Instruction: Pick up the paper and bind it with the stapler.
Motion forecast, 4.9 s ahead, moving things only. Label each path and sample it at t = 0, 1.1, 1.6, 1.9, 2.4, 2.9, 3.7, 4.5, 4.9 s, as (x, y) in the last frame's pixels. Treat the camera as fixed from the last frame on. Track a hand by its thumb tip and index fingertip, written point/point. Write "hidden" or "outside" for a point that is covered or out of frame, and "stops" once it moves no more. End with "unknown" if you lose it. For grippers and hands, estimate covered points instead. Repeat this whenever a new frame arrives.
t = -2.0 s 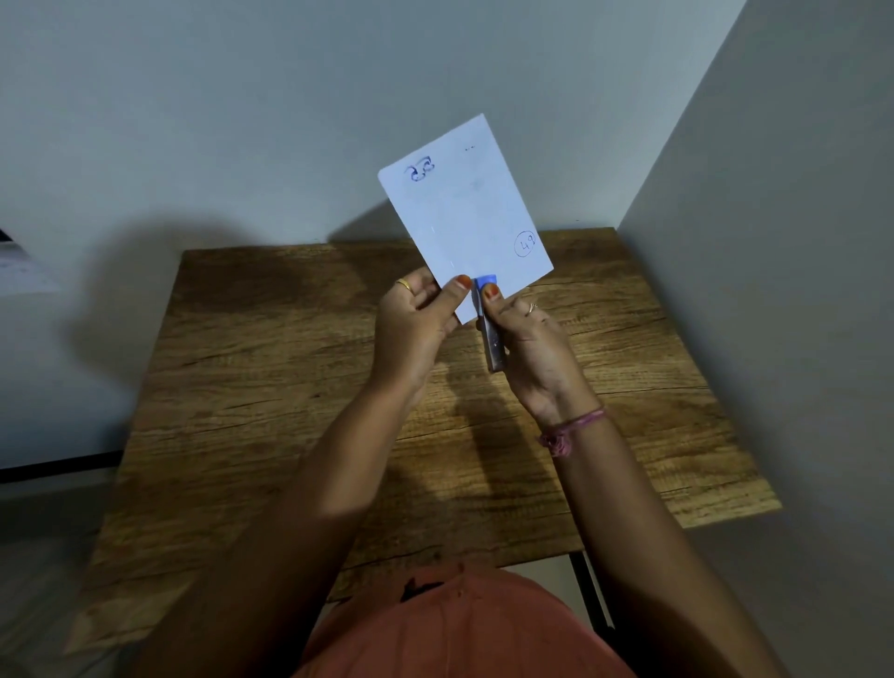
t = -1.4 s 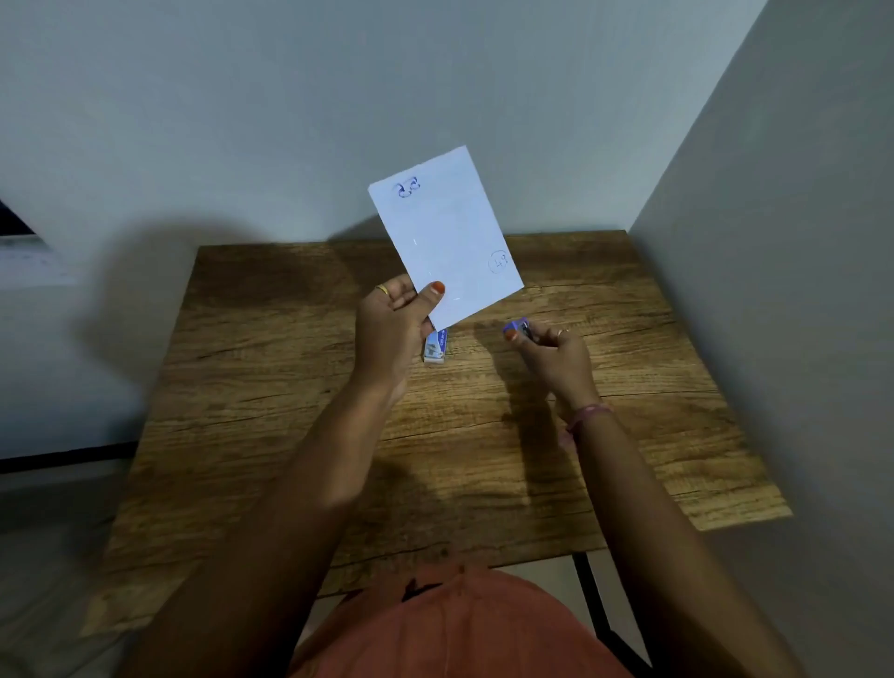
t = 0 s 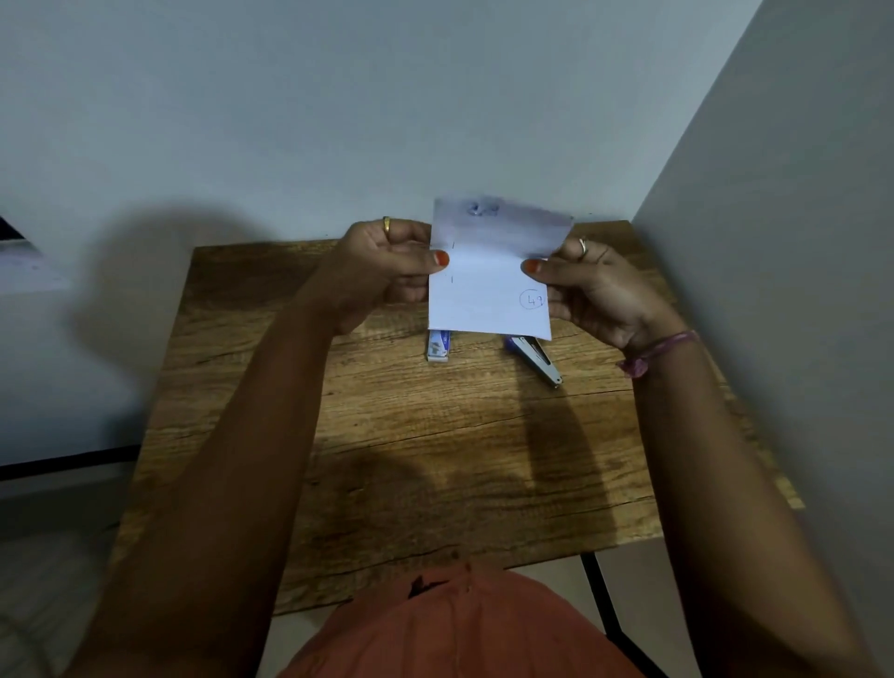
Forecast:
white paper sheets: (494, 268) (493, 224) (507, 217) (516, 228) (539, 200) (535, 178) (542, 177) (528, 201) (517, 218)
left hand: (443, 260)/(447, 249) (509, 269)/(494, 262) (501, 270)/(485, 250) (497, 273)/(488, 249) (471, 237)/(471, 220) (526, 254)/(517, 252) (528, 248)/(522, 252) (503, 264)/(498, 263) (496, 279)/(493, 278)
right hand: (526, 274)/(516, 257) (565, 234)/(522, 220) (565, 243)/(552, 211) (550, 267)/(540, 259) (545, 255)/(551, 252) (523, 247)/(531, 238) (564, 200)/(571, 200) (617, 200)/(614, 195) (556, 227)/(558, 235)

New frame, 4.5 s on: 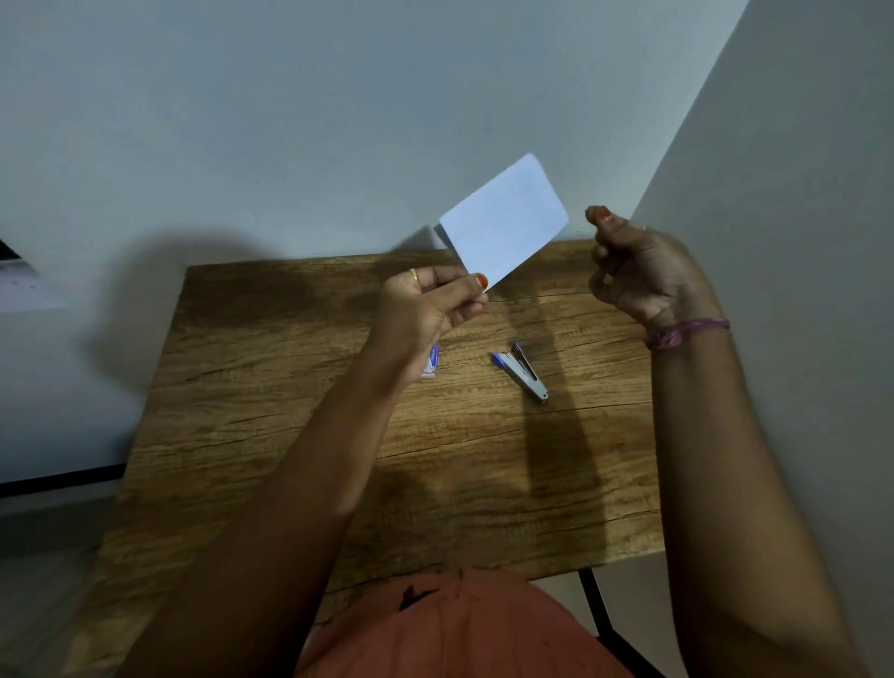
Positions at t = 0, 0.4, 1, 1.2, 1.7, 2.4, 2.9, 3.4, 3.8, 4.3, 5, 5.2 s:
white paper sheets: (504, 221) (496, 237) (488, 254) (487, 253) (488, 245) (482, 224) (519, 224) (521, 229) (525, 222) (517, 214) (504, 230) (500, 228)
blue and silver stapler: (520, 370) (520, 370) (520, 370) (520, 370) (520, 370) (521, 343) (527, 299) (519, 305) (523, 304) (513, 302) (514, 298) (524, 297)
left hand: (483, 282)/(478, 281) (476, 297)/(473, 296) (469, 313)/(463, 308) (455, 290)/(424, 282) (462, 282)/(447, 244) (461, 285)/(436, 232) (492, 280)/(479, 219) (491, 285)/(479, 226) (516, 278)/(438, 208) (524, 264)/(518, 255) (467, 248)/(476, 243) (461, 254)/(466, 247)
right hand: (593, 219)/(590, 214) (534, 246)/(537, 253) (528, 259)/(534, 259) (527, 259)/(531, 258) (527, 251)/(534, 254) (523, 340)/(510, 344) (535, 249)/(500, 272) (520, 260)/(495, 276) (515, 263)/(496, 277) (495, 263)/(481, 268) (515, 246)/(484, 270) (528, 247)/(496, 269)

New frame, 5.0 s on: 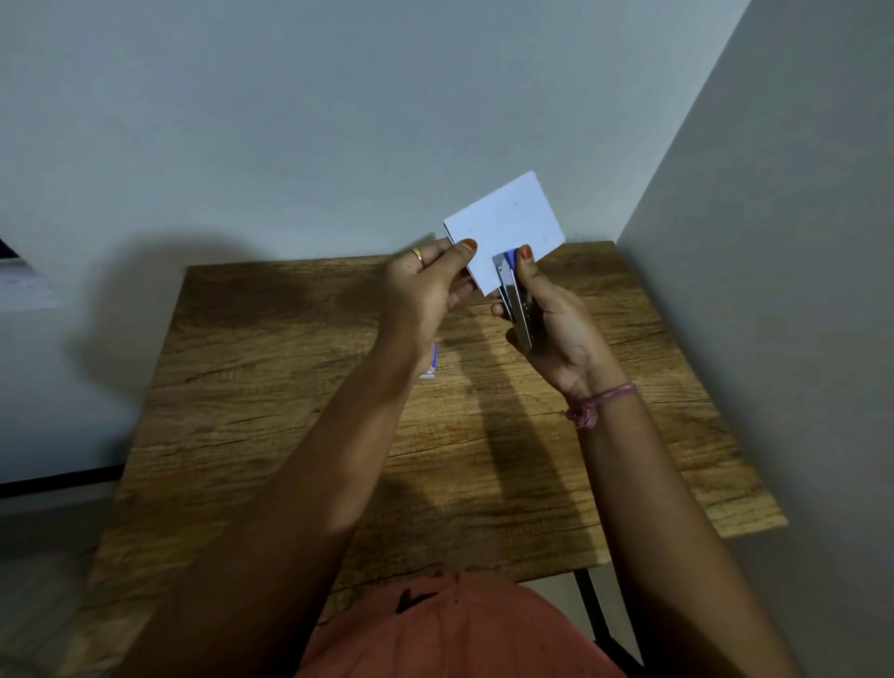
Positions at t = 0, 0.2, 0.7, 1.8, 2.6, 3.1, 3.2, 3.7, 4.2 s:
left hand: (469, 250)/(477, 245) (462, 255)/(467, 249) (461, 258)/(468, 258) (523, 270)/(514, 263) (490, 255)/(500, 256) (488, 255)/(497, 255) (487, 255)/(496, 255) (480, 259)/(489, 256) (487, 261)/(501, 266)
right hand: (516, 248)/(485, 272) (529, 250)/(497, 271) (530, 253)/(504, 268) (506, 267)/(491, 275) (529, 247)/(503, 269) (523, 249)/(504, 270) (523, 249)/(505, 270) (520, 258)/(497, 273) (515, 265)/(495, 278)

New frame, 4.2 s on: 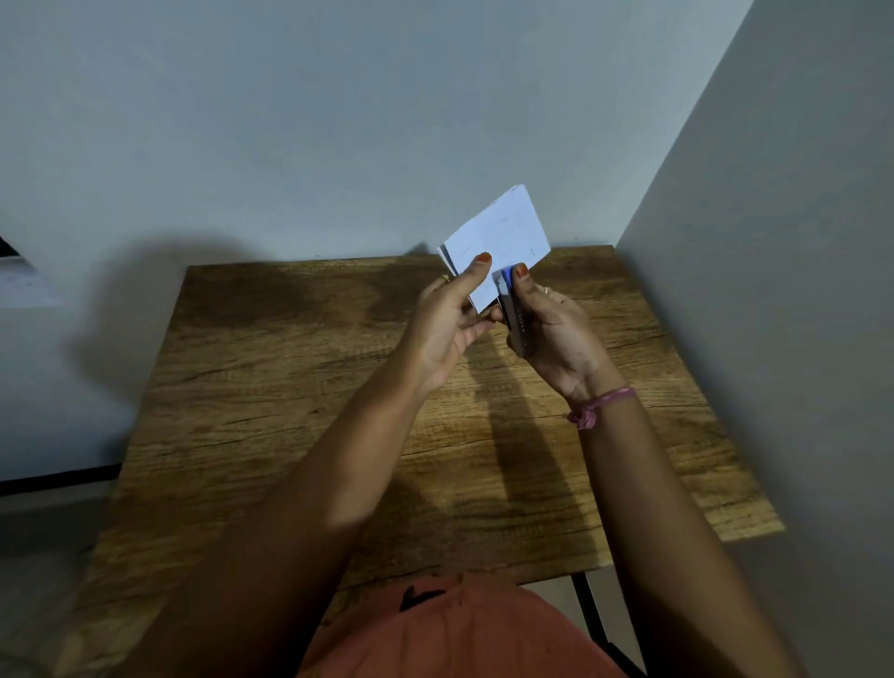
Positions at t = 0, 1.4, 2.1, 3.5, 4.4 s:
white paper sheets: (496, 245) (470, 238) (457, 245) (354, 338) (363, 366)
blue and silver stapler: (511, 310) (492, 323) (481, 329) (477, 361) (472, 354)
left hand: (486, 264)/(500, 268) (489, 293)/(480, 279) (486, 295)/(481, 285) (338, 370)/(331, 363) (334, 370)/(331, 379)
right hand: (514, 267)/(494, 280) (489, 285)/(471, 289) (471, 294)/(457, 301) (467, 369)/(482, 351) (464, 356)/(491, 343)

